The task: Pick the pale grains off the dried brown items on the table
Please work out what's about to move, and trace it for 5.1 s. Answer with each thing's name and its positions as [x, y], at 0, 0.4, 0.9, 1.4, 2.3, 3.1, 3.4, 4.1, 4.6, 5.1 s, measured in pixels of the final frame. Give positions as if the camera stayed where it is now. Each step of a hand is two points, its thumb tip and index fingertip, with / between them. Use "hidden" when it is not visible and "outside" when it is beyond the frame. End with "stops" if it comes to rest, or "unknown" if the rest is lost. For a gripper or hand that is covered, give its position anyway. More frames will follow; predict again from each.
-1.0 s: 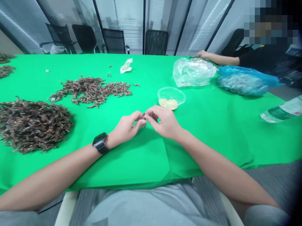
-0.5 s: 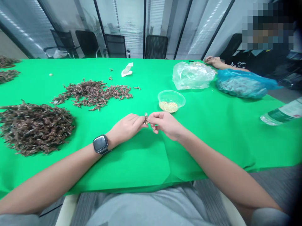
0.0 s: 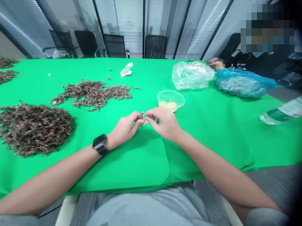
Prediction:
left hand: [143, 121]/[142, 121] [145, 126]/[142, 123] [143, 122]/[142, 120] [145, 126]/[143, 122] [145, 127]/[143, 123] [146, 126]/[143, 123] [147, 130]/[145, 124] [146, 124]/[144, 122] [146, 125]/[146, 117] [145, 122]/[146, 118]
right hand: [147, 118]/[145, 117] [144, 120]/[146, 123] [146, 117]/[146, 118] [144, 120]/[148, 124] [144, 120]/[149, 124] [146, 120]/[147, 122] [145, 122]/[151, 126] [147, 120]/[146, 120] [144, 119]/[147, 121] [146, 119]/[144, 118]

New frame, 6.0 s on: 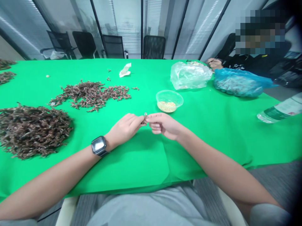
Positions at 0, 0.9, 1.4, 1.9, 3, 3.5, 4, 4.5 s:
left hand: [144, 126]/[145, 122] [143, 124]/[143, 122] [146, 123]/[145, 119] [144, 119]/[145, 117] [145, 120]/[145, 126] [144, 121]/[146, 113] stops
right hand: [145, 120]/[149, 123] [143, 120]/[148, 123] [144, 119]/[145, 122] [147, 116]/[146, 117] [145, 116]/[146, 118] [144, 116]/[146, 118] [146, 116]/[144, 117] [145, 115]/[148, 119]

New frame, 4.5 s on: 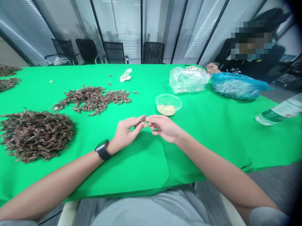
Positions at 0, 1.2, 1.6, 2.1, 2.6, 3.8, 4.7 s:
right hand: [145, 119]/[148, 122] [145, 117]/[147, 121] [148, 121]/[146, 121] [146, 124]/[148, 126] [146, 126]/[148, 128] [148, 123]/[148, 126] [148, 122]/[149, 126]

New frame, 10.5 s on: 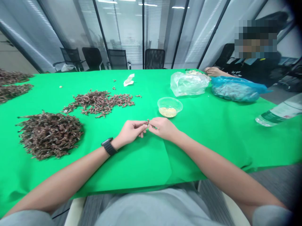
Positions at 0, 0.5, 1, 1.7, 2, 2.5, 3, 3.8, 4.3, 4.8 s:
left hand: [149, 127]/[150, 126] [148, 128]/[150, 123] [148, 125]/[149, 123] [148, 127]/[150, 124] [148, 126]/[150, 125] [146, 123]/[146, 125] [147, 124]/[145, 127] [147, 124]/[144, 129] [146, 124]/[145, 126] [148, 127]/[145, 126]
right hand: [150, 126]/[152, 130] [150, 124]/[151, 127] [149, 123]/[152, 128] [149, 126]/[153, 131] [149, 125]/[153, 131] [147, 122]/[145, 122] [148, 125]/[146, 126] [148, 126]/[148, 131] [148, 126]/[149, 130] [148, 128]/[149, 133]

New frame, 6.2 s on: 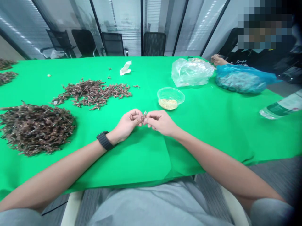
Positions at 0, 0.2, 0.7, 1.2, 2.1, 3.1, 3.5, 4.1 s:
small dried brown sprig: [143, 117] [144, 118] [144, 116] [129, 110] hidden hidden hidden hidden
left hand: [144, 117]/[142, 119] [145, 118]/[142, 119] [143, 114]/[144, 115] [125, 109]/[128, 107] [29, 104]/[40, 103] [30, 106]/[45, 109] [32, 106]/[49, 106] [34, 109]/[49, 108]

